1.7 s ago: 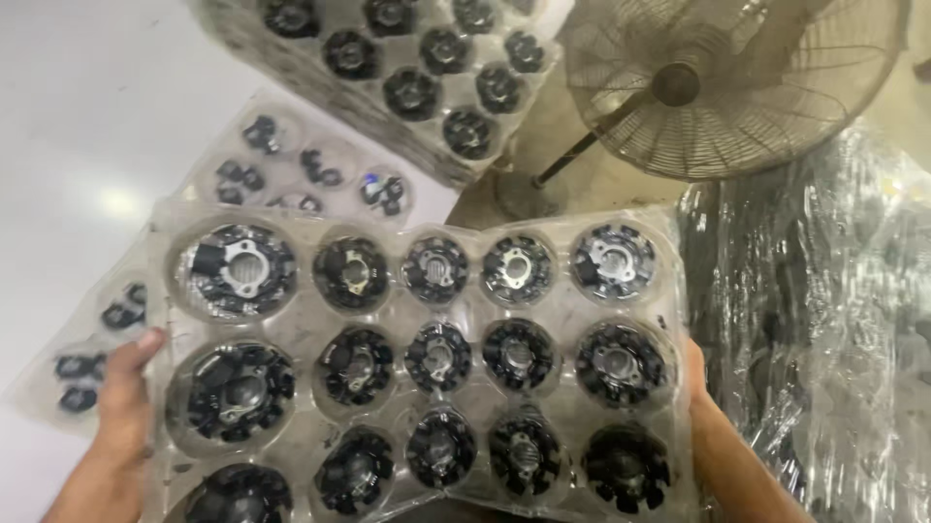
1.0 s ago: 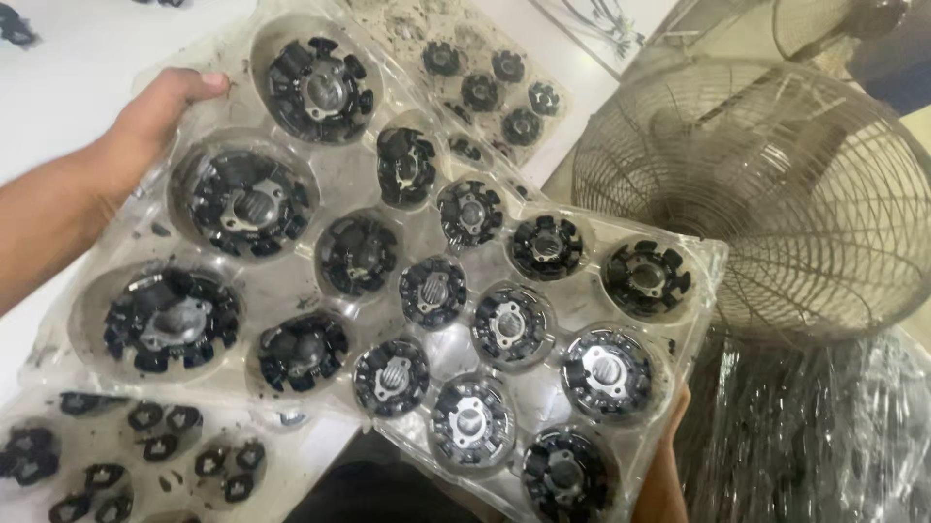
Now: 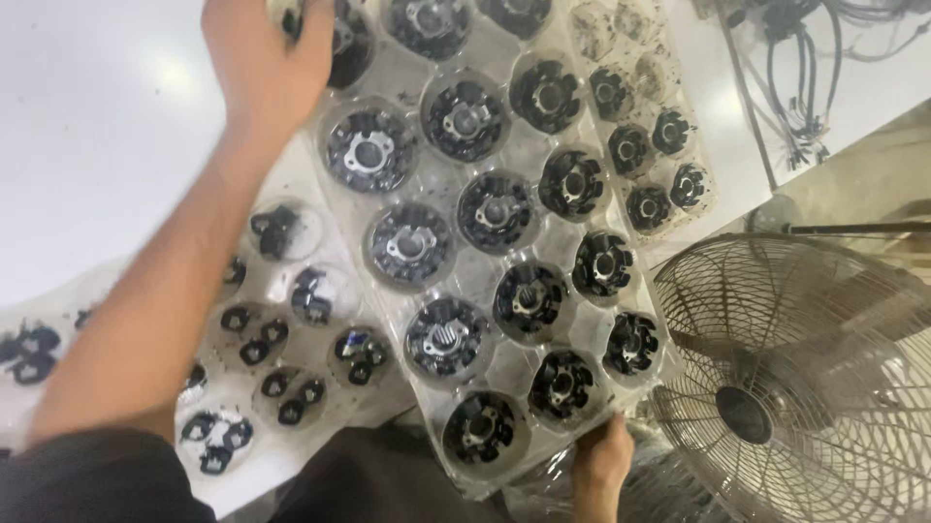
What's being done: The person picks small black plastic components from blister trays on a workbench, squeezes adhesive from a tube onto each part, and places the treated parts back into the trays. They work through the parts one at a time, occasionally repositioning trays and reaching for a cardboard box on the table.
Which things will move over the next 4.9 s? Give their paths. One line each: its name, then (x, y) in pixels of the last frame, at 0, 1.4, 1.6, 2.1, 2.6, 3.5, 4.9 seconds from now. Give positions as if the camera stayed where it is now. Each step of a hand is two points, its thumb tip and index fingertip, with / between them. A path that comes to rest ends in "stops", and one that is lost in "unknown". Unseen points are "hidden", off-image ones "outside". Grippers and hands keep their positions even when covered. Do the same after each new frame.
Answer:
clear blister tray of black stators: (498, 212) (483, 192) stops
adhesive tube with black nozzle: (367, 352) (318, 353) (335, 315) (350, 300) (353, 308) (467, 457) (405, 477)
left hand: (338, 11)/outside outside outside outside outside (297, 363)/(303, 340) (299, 451)/(262, 399)
right hand: (623, 409)/(599, 387) (339, 387)/(319, 369) (339, 327)/(319, 303) (322, 302)/(341, 295) (344, 311)/(348, 294) (469, 465)/(472, 431) (393, 478)/(393, 457)

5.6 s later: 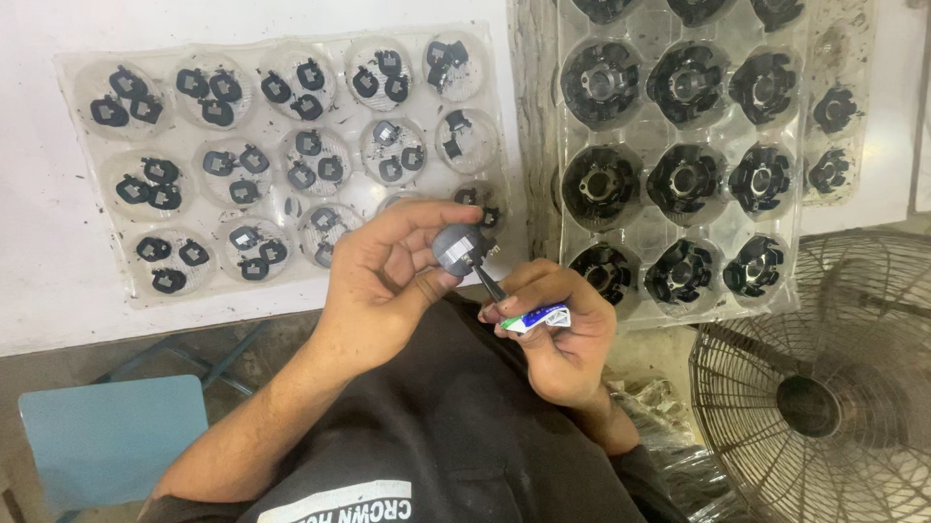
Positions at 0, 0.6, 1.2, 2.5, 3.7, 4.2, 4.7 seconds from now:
adhesive tube with black nozzle: (529, 318) (521, 329) (517, 336) (556, 347) (596, 268) (596, 262) (578, 245)
small black coil with metal core: (458, 250) (461, 260) (475, 260) (514, 295) (474, 158) stops
left hand: (454, 275)/(466, 214) (455, 290)/(475, 226) (468, 291)/(483, 228) (481, 303)/(518, 281) (465, 167)/(461, 138) (450, 157)/(454, 136) (447, 173)/(446, 134)
right hand: (512, 318)/(514, 304) (512, 323)/(505, 318) (511, 322)/(504, 323) (550, 337)/(530, 331) (627, 293)/(574, 245) (612, 265)/(582, 244) (617, 241)/(562, 225)

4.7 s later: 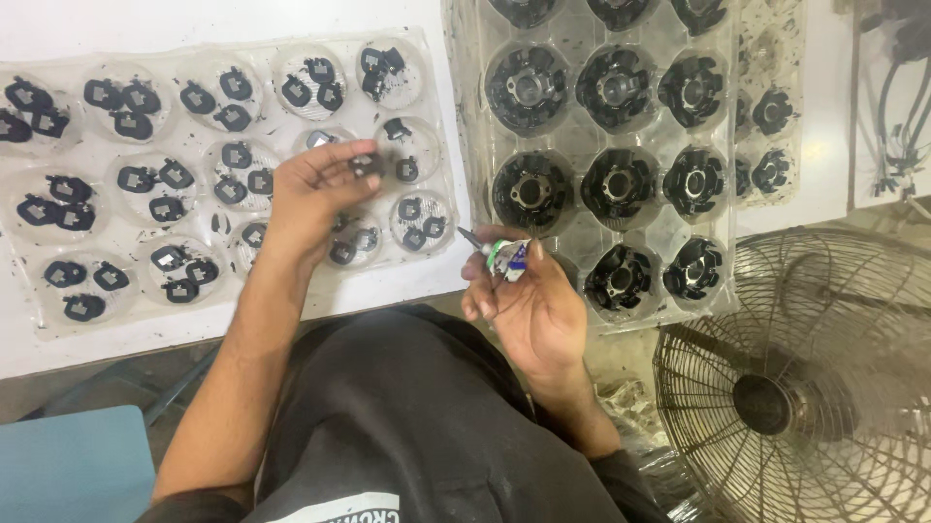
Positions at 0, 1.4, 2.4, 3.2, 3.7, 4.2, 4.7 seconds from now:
adhesive tube with black nozzle: (503, 256) (493, 319) (517, 324) (508, 331) (503, 329) (564, 277) (567, 285)
small black coil with metal core: (365, 167) (408, 242) (430, 255) (435, 282) (432, 274) (375, 152) (382, 156)
left hand: (375, 184)/(372, 144) (416, 276)/(435, 210) (432, 284)/(453, 230) (427, 298)/(468, 269) (409, 283)/(465, 267) (385, 169)/(367, 132) (387, 171)/(370, 150)
right hand: (542, 251)/(487, 236) (482, 310)/(465, 305) (495, 305)/(498, 294) (500, 320)/(477, 316) (495, 322)/(474, 313) (551, 277)/(543, 268) (558, 285)/(549, 271)

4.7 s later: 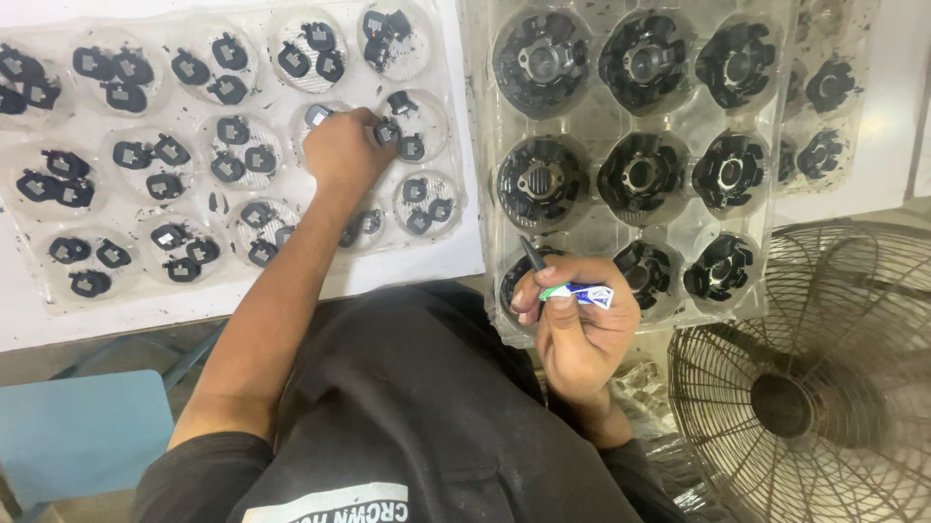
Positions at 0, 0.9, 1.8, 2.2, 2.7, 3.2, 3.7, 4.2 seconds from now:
adhesive tube with black nozzle: (572, 293) (598, 331) (253, 390) (80, 469) outside outside outside outside
small black coil with metal core: (400, 103) (403, 108) (43, 331) outside outside outside outside outside
left hand: (392, 148)/(374, 125) (394, 112)/(416, 98) (168, 325)/(145, 262) (49, 401)/(20, 334) (10, 430)/outside (6, 421)/outside outside/(13, 355) outside/(18, 388)
right hand: (562, 294)/(553, 276) (587, 328)/(581, 306) (221, 413)/(252, 359) (31, 489)/(99, 431) outside/(14, 483) outside outside outside

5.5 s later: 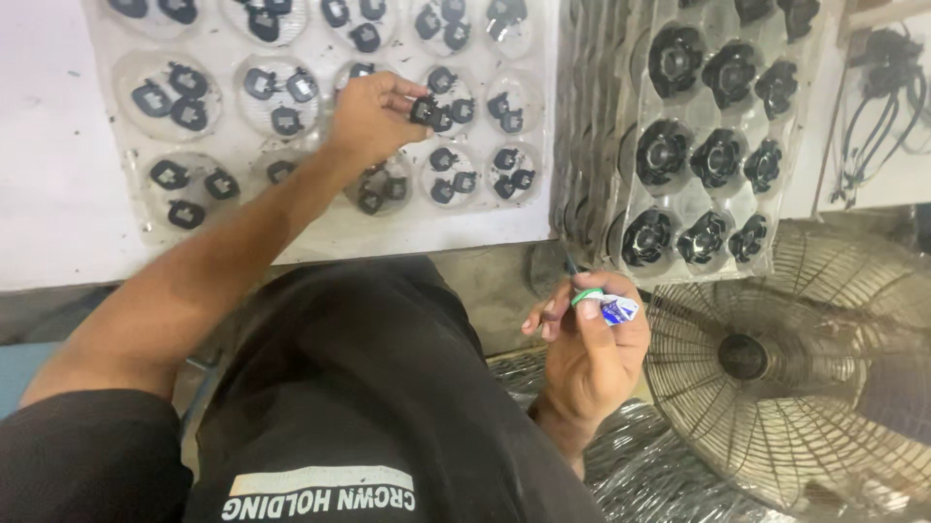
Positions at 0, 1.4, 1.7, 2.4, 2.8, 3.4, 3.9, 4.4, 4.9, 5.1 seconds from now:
adhesive tube with black nozzle: (602, 304) (639, 252) (643, 261) (588, 278) (549, 307) (506, 334) (489, 340) (501, 357) (474, 345) (473, 346)
small black coil with metal core: (425, 110) (514, 82) stops
small black coil with metal core: hidden hidden hidden (498, 198) (468, 240) (422, 264) (405, 259) (415, 287) stops
right hand: (590, 305)/(583, 281) (631, 253)/(619, 241) (645, 267)/(624, 248) (584, 278)/(560, 265) (535, 309)/(512, 303) (482, 339)/(474, 334) (464, 339)/(457, 342) (473, 357)/(468, 348) (447, 341)/(444, 336) (445, 341)/(442, 339)

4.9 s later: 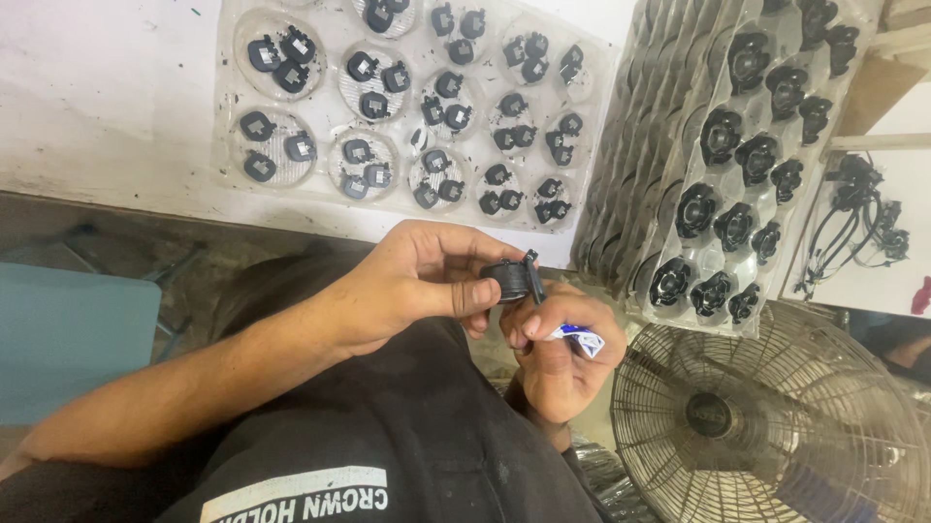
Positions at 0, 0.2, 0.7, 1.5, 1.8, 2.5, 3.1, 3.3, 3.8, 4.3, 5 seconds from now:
adhesive tube with black nozzle: (569, 333) (569, 333) (577, 325) (697, 290) (708, 285) (704, 287) (650, 291) (632, 304) (577, 315) (552, 320) (584, 334)
small black coil with metal core: (505, 280) (507, 278) (514, 267) (583, 90) stops
small black coil with metal core: (567, 71) (567, 71) (567, 71) hidden hidden (578, 85) (571, 185) (564, 214) (517, 236) (494, 229) (505, 257)
left hand: (491, 293)/(519, 264) (490, 290)/(519, 265) (498, 268)/(531, 256) (587, 97)/(599, 73) (587, 100)/(598, 79) (593, 75)/(582, 61) (570, 220)/(588, 154) (569, 248)/(595, 183) (500, 270)/(540, 207) (485, 267)/(514, 201) (499, 280)/(523, 231)
right hand: (545, 325)/(539, 321) (545, 324)/(538, 323) (556, 318)/(544, 313) (689, 288)/(680, 277) (700, 282)/(689, 272) (705, 292)/(691, 272) (648, 293)/(624, 273) (619, 301)/(598, 290) (566, 314)/(543, 309) (534, 314)/(517, 310) (562, 327)/(551, 316)

